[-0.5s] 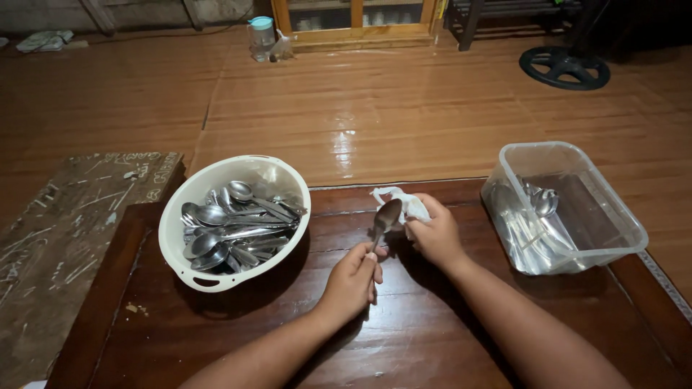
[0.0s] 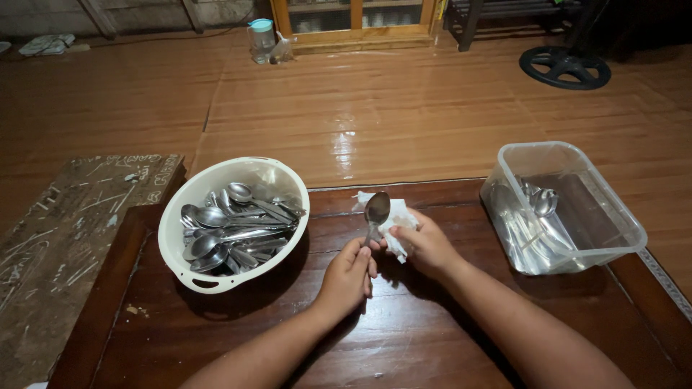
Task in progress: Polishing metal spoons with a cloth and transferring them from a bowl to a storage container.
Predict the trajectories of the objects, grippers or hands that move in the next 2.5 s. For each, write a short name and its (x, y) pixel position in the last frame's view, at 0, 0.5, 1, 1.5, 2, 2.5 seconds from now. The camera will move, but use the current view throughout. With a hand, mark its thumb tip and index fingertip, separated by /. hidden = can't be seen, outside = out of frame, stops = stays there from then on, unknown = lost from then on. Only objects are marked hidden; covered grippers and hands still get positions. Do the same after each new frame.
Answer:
white cloth: (397, 221) (407, 214) (408, 216) (408, 212) (408, 211) (410, 206)
right hand: (395, 232)/(383, 218) (389, 223)/(392, 211) (385, 224)/(390, 210) (383, 222)/(390, 215) (381, 223)/(389, 207) (405, 213)/(401, 206)

